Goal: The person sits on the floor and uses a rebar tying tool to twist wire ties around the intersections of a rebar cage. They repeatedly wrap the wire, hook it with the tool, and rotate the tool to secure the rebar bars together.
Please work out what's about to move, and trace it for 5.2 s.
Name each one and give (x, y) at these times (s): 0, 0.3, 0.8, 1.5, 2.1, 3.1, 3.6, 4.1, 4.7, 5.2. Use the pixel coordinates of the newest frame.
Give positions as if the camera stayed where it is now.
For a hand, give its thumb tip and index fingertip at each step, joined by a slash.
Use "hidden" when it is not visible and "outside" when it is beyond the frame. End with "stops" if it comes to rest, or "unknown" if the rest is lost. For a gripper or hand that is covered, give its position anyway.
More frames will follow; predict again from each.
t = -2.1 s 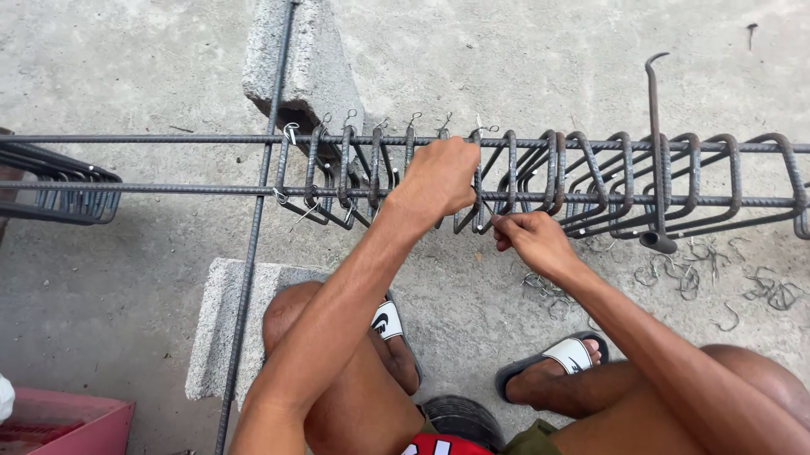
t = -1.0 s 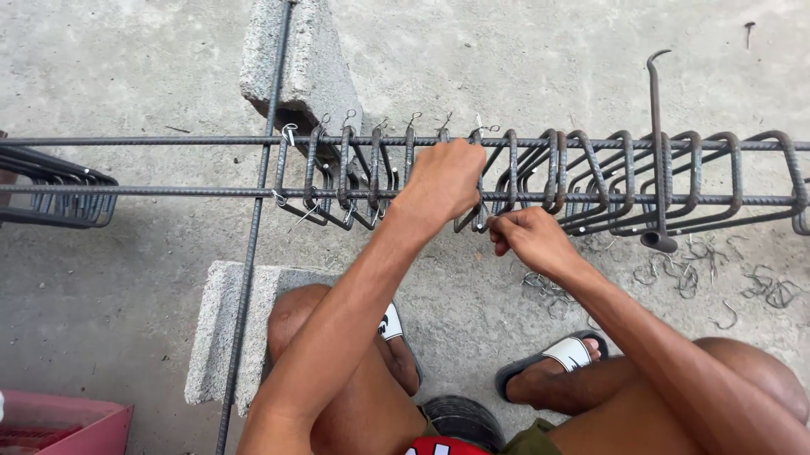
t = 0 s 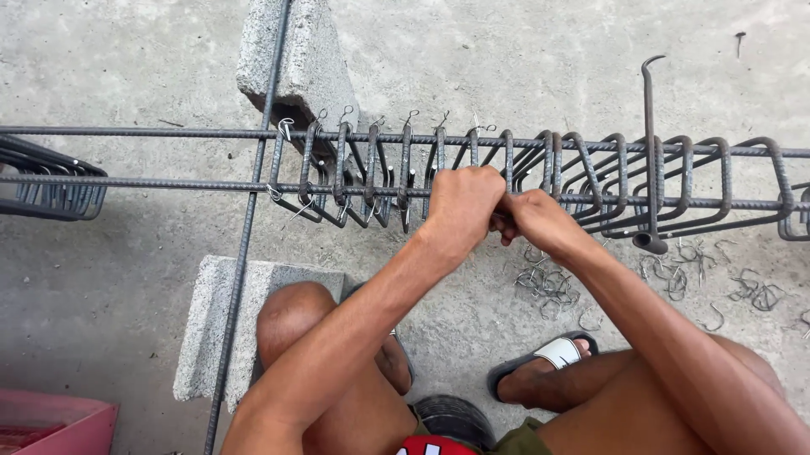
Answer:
hooked steel rebar tying tool: (651, 158) (651, 158) (651, 158) (651, 158) (654, 157) (671, 163) (609, 290) (577, 284) (581, 285) (574, 291)
left hand: (472, 199)/(479, 199) (502, 209)/(484, 192) (495, 199)/(488, 196) (489, 193)/(477, 182) (480, 186)/(487, 181) (497, 191)/(484, 171) (503, 192)/(495, 175) (498, 196)/(499, 173) (505, 198)/(504, 181) (506, 197)/(503, 182)
right hand: (492, 188)/(495, 226) (507, 190)/(511, 228) (565, 164)/(570, 206) (655, 186)/(676, 176) (654, 206)/(683, 168) (687, 194)/(696, 167) (675, 347)/(648, 301) (631, 333)/(609, 290) (629, 342)/(618, 297) (611, 345)/(605, 299)

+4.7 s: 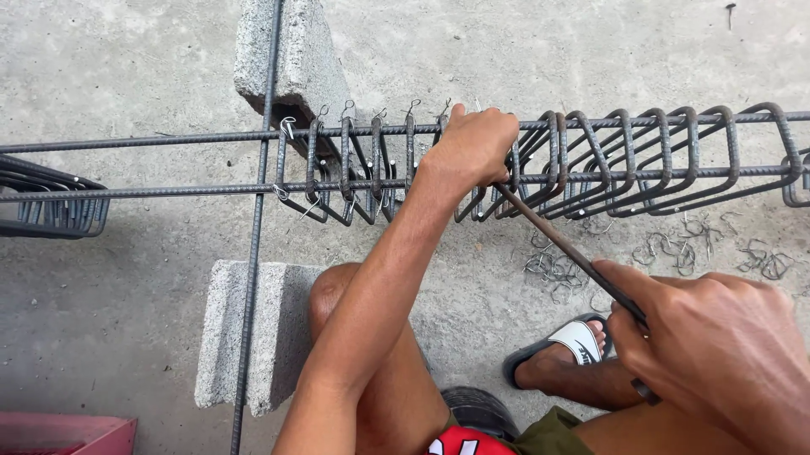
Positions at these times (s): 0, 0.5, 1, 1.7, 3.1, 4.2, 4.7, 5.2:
hooked steel rebar tying tool: (580, 259) (572, 266) (559, 281) (580, 279) (575, 292) (561, 287) (551, 286) (570, 288)
thin wire tie: hidden hidden (480, 185) hidden (501, 189) (499, 188) (503, 183) (494, 186)
right hand: (627, 315)/(614, 272) (610, 320)/(602, 275) (606, 344)/(593, 300) (642, 340)/(625, 300) (609, 369)/(611, 288) (589, 367)/(593, 281) (550, 345)/(567, 282) (612, 355)/(603, 295)

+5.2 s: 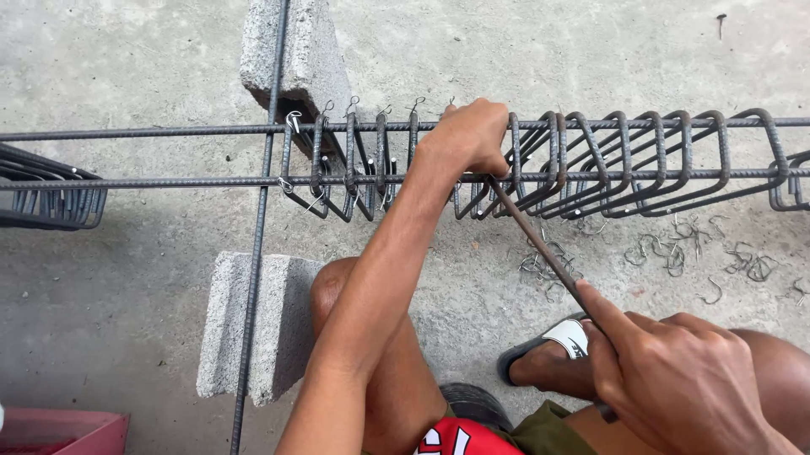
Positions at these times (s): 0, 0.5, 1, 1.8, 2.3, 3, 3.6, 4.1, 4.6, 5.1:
hooked steel rebar tying tool: (562, 272) (554, 282) (549, 294) (572, 283) (565, 281) (567, 281) (594, 270) (602, 267) (582, 271) (574, 263)
thin wire tie: (489, 178) (490, 180) (494, 186) (498, 185) hidden hidden (499, 190) (503, 188) (498, 176) (502, 173)
left hand: (492, 178)/(489, 160) (480, 163)/(482, 157) (477, 162)/(483, 162) (471, 164)/(483, 165) (505, 199)/(481, 176) (480, 177)/(481, 174) (488, 181)/(483, 174) (494, 181)/(480, 176) (482, 171)/(475, 175) (483, 165)/(479, 170)
right hand: (601, 339)/(593, 283) (582, 348)/(577, 298) (576, 344)/(562, 309) (612, 326)/(591, 300) (599, 305)/(578, 286) (599, 305)/(588, 290) (634, 311)/(610, 287) (645, 307)/(622, 288) (626, 325)/(605, 290) (601, 308)/(620, 302)

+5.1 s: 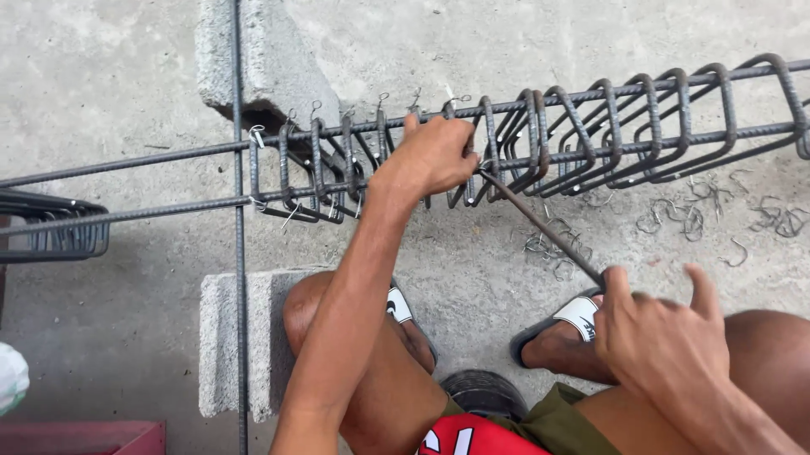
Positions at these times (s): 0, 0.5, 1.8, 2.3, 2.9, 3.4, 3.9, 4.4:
hooked steel rebar tying tool: (572, 255) (520, 276) (612, 202) (586, 246) (568, 266) (544, 285) (505, 249) (483, 244)
left hand: (463, 158)/(459, 165) (457, 158)/(458, 167) (492, 174)/(464, 178) (475, 185)/(463, 173) (466, 188)/(457, 183) (466, 186)/(459, 182) (492, 181)/(457, 159) (468, 193)/(449, 174)
right hand: (604, 302)/(625, 294) (527, 332)/(536, 287) (678, 215)/(653, 191) (630, 283)/(634, 259) (635, 309)/(614, 248) (588, 326)/(598, 292) (539, 260)/(538, 259) (514, 250)/(503, 245)

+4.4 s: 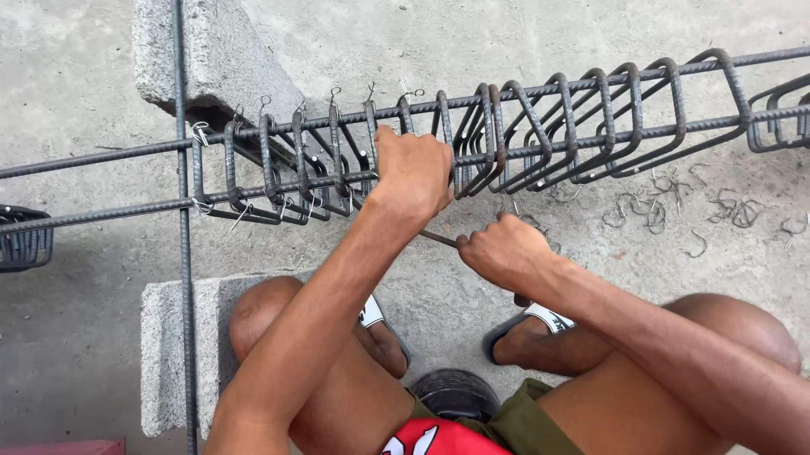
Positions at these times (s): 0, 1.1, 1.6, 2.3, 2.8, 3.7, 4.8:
hooked steel rebar tying tool: (456, 245) (462, 259) (516, 253) (545, 262) (519, 272) (487, 263) (500, 255)
left hand: (439, 194)/(421, 174) (445, 186)/(423, 170) (449, 168)/(420, 171) (452, 159)/(425, 172) (442, 152)/(432, 159) (442, 160)/(432, 156) (439, 165)/(431, 160)
right hand: (486, 250)/(476, 246) (492, 272)/(477, 255) (552, 288)/(540, 245) (560, 314)/(545, 287) (533, 342)/(530, 304) (491, 312)/(504, 282) (500, 286)/(516, 272)

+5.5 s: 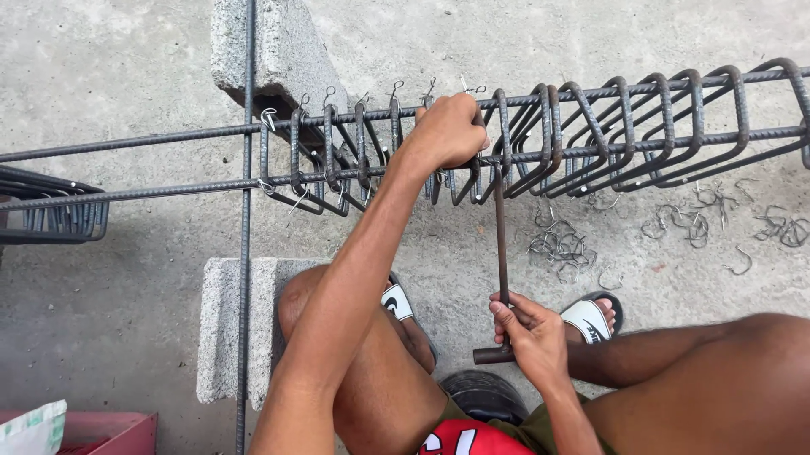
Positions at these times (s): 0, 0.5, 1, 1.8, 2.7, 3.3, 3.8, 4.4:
hooked steel rebar tying tool: (502, 259) (526, 258) (570, 255) (552, 216) (479, 195) (471, 196) (459, 209) (462, 195)
thin wire tie: (492, 161) (483, 171) (497, 178) (467, 164) stops
left hand: (474, 141)/(479, 143) (472, 148)/(481, 150) (511, 160)/(479, 143) (485, 121)/(454, 138) (443, 83)/(432, 99) stops
right hand: (494, 311)/(491, 300) (540, 297)/(552, 282) (600, 309)/(611, 289) (533, 258)/(529, 244) (471, 231)/(462, 220) (459, 236)/(451, 225) (452, 250)/(449, 233) (455, 236)/(451, 223)

